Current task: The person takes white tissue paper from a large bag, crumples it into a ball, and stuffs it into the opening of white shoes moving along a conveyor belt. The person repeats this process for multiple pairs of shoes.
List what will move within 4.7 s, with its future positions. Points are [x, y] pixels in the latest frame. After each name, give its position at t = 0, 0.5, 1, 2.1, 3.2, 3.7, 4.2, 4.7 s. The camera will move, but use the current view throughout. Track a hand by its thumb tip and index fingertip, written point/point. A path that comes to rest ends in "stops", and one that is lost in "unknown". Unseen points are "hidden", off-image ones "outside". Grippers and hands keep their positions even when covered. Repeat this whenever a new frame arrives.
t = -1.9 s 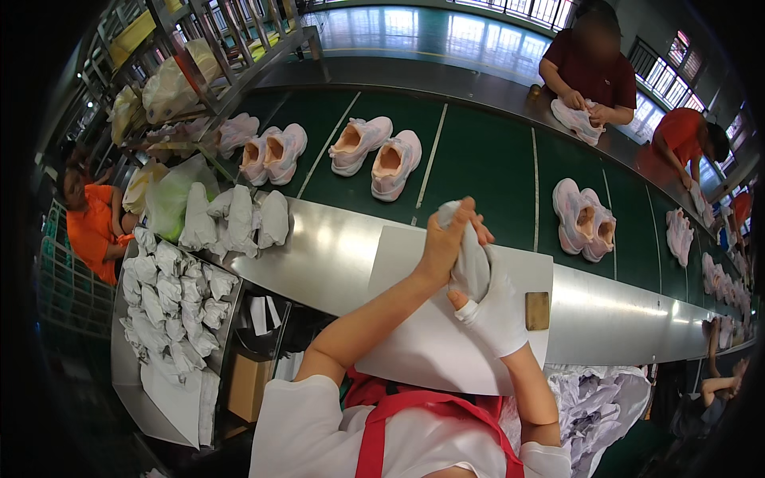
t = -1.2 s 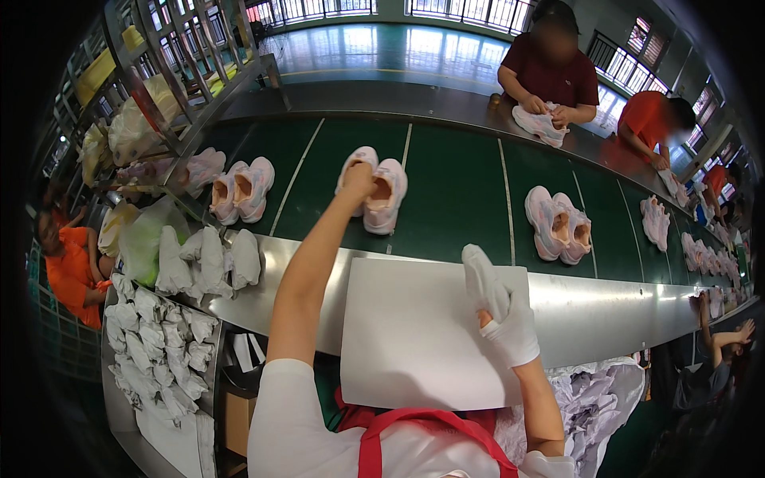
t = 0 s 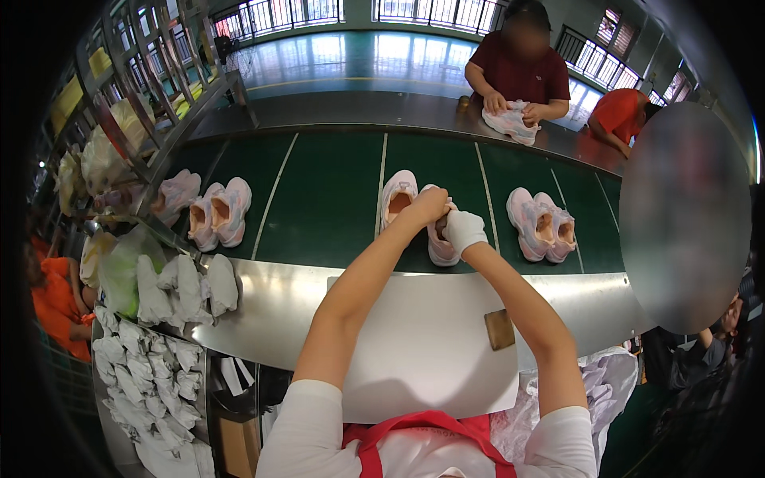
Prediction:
pale pink sneaker, right foot: [441, 233] [440, 232] [466, 236] stops
pale pink sneaker, left foot: [398, 201] [398, 201] [410, 218] [436, 231] stops
small brown block: [500, 330] [500, 330] [493, 324] [472, 330] stops
white paper sheet: [424, 347] [424, 347] [424, 347] [417, 376] [404, 372] [404, 371] [403, 377] [414, 379]
crumpled tissue paper: hidden hidden hidden hidden [667, 404] [524, 392] [576, 391] [643, 331]
left hand: [449, 208]/[443, 204] [443, 206]/[443, 201] [415, 245]/[410, 237] [436, 328]/[432, 332] [422, 324]/[420, 328] [421, 324]/[418, 328] [422, 329]/[419, 333] [427, 331]/[421, 333]
right hand: [446, 231]/[452, 230] [449, 205]/[452, 204] [487, 327]/[506, 308] [548, 344]/[558, 332] [640, 423]/[644, 425] [532, 405]/[532, 405] [582, 411]/[595, 402] [638, 338]/[637, 333]

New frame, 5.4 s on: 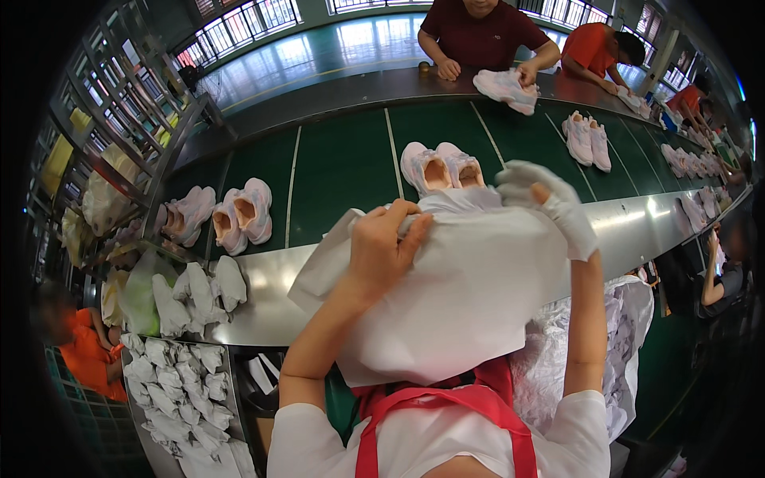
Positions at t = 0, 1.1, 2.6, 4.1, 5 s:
pale pink sneaker, left foot: [427, 171] [427, 171] [427, 171] [450, 179] [466, 177]
white paper sheet: [448, 281] [466, 249] [402, 228] [459, 171] hidden
left hand: [426, 218]/[417, 216] [460, 307]/[434, 229] [392, 197]/[392, 194] [462, 166]/[455, 158] [475, 177]/[467, 155]
right hand: [527, 194]/[515, 172] [451, 257]/[466, 218] [398, 264]/[406, 222] [468, 169]/[468, 162] [486, 257]/[496, 237]

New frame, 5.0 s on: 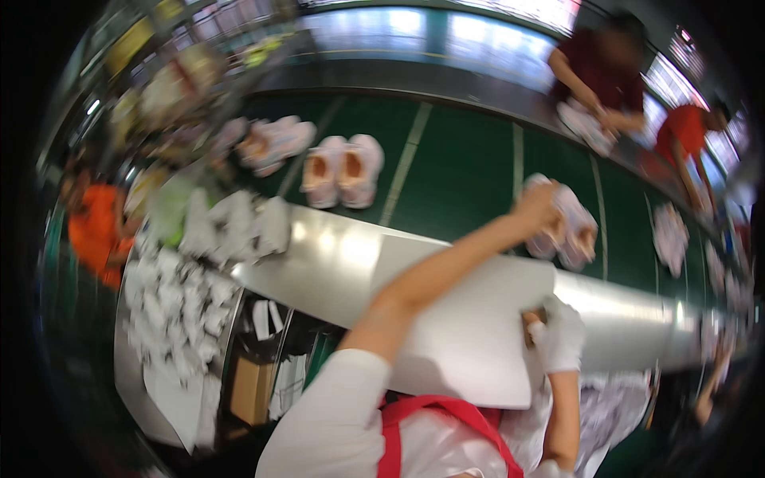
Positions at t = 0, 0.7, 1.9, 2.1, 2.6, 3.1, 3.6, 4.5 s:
pale pink sneaker, left foot: [543, 219] [570, 232] stops
small brown block: [533, 325] [515, 333] [519, 326] stops
white paper sheet: [460, 329] [487, 343] [479, 371] [480, 374] [479, 375] [477, 375] [483, 382] [539, 396]
crumpled tissue paper: hidden hidden [605, 395] [603, 400] [608, 404] [603, 401] [616, 421] [562, 278]
left hand: [552, 224]/[553, 198] [496, 324]/[503, 320] [477, 317]/[478, 319] [477, 319]/[479, 321] [478, 319]/[478, 322] [477, 319]/[476, 322] [481, 323]/[480, 325] [509, 280]/[502, 277]
right hand: [536, 311]/[553, 295] [515, 337]/[519, 322] [602, 399]/[614, 402] [601, 407]/[609, 408] [601, 415]/[615, 406] [602, 417]/[602, 418] [632, 439]/[639, 434] [558, 299]/[553, 271]

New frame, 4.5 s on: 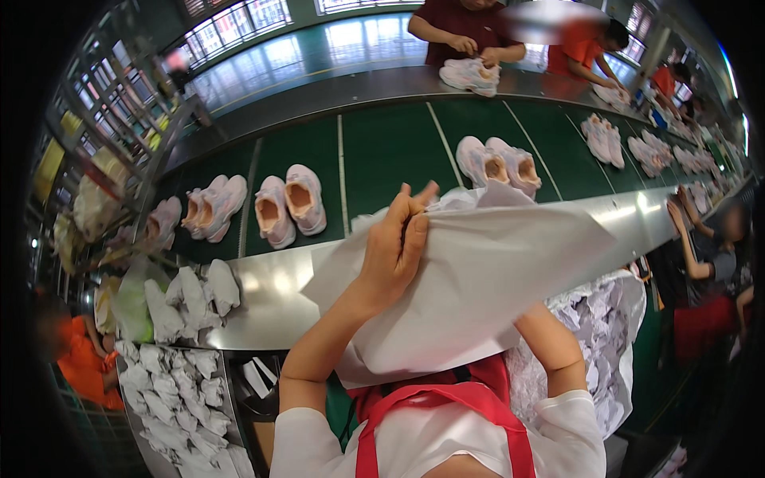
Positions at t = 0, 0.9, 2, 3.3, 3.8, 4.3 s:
white paper sheet: [466, 275] [413, 277] [410, 254] [374, 233] [354, 196] [336, 191]
crumpled tissue paper: [472, 198] [412, 216] [420, 265] hidden hidden hidden
pale pink sneaker, right foot: [305, 200] [305, 200] [305, 200] [305, 200] [324, 196] [338, 199]
left hand: [426, 218]/[421, 220] [442, 238]/[405, 198] [365, 206]/[435, 221] [366, 194]/[379, 208] [323, 180]/[313, 169] [337, 176]/[333, 178]
right hand: [483, 221]/[468, 200] [411, 300]/[446, 193] [424, 328]/[413, 319] [373, 268]/[374, 222] [366, 214]/[375, 197] [338, 203]/[342, 202]

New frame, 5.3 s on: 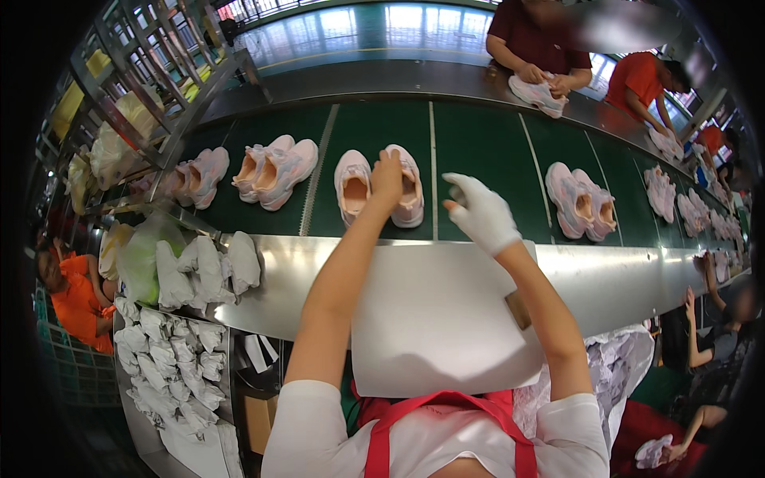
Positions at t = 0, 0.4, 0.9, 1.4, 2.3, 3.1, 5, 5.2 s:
small brown block: [518, 310] [517, 302] [517, 293] [517, 308] stops
pale pink sneaker, right foot: [404, 186] [442, 195] stops
white paper sheet: [442, 320] [442, 320] [443, 341] [435, 338] [436, 339] [432, 343] [466, 296] [463, 331]
crumpled tissue paper: hidden hidden hidden [588, 410] [578, 398] [588, 363] [494, 245] [462, 270]
left hand: [396, 170]/[396, 159] [490, 313]/[494, 309] [475, 297]/[481, 300] [467, 299]/[464, 301] [469, 299]/[465, 302] [463, 300]/[460, 303] [472, 265]/[444, 268] [491, 305]/[472, 299]
right hand: [454, 208]/[455, 182] [518, 304]/[527, 290] [511, 302]/[513, 296] [592, 350]/[597, 344] [587, 412]/[589, 410] [583, 375]/[583, 370] [601, 337]/[648, 266] [447, 362]/[531, 263]

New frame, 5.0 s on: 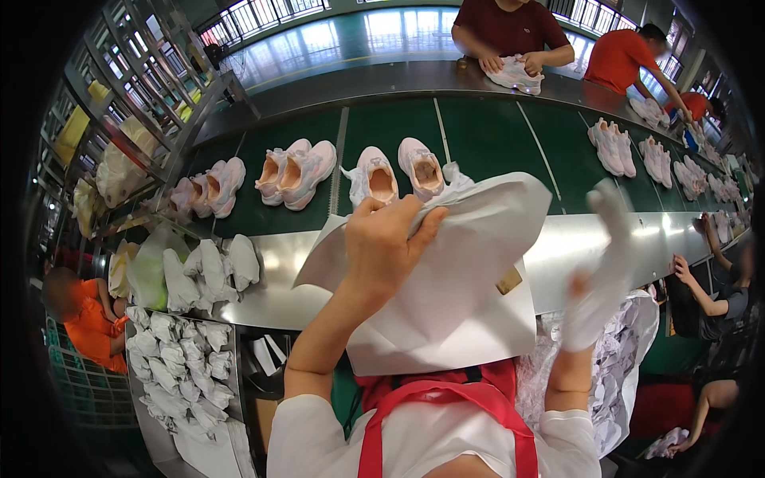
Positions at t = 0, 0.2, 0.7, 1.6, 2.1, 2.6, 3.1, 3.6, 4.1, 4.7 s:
pale pink sneaker, right foot: [421, 168] [421, 168] [421, 168] [421, 168] [421, 168] [421, 168] [421, 168] [421, 168] [448, 169] [454, 165]
pale pink sneaker, left foot: [377, 178] [377, 178] [377, 178] [377, 178] [377, 178] [377, 178] [377, 178] [413, 180] [423, 178] [427, 179]
white paper sheet: [448, 251] [449, 283] [458, 291] [432, 280] [460, 234] [450, 221] [431, 204] [424, 163] [431, 175] hidden
crumpled tissue paper: [452, 182] [420, 196] [417, 259] [412, 347] hidden hidden hidden hidden hidden hidden
left hand: [444, 214]/[420, 221] [465, 245]/[447, 242] [469, 260]/[421, 174] [448, 228]/[460, 240] [463, 242]/[444, 214] [445, 185]/[436, 176] [399, 165]/[414, 174] [420, 155]/[428, 160] [427, 180]/[426, 162] [425, 165]/[424, 154]
right hand: [576, 256]/[613, 188] [435, 311]/[498, 205] [451, 266]/[469, 217] [435, 321]/[428, 309] [455, 261]/[468, 218] [441, 269]/[442, 240] [443, 234]/[447, 208] [422, 187]/[423, 185] [438, 166]/[442, 153] [476, 208]/[474, 185]

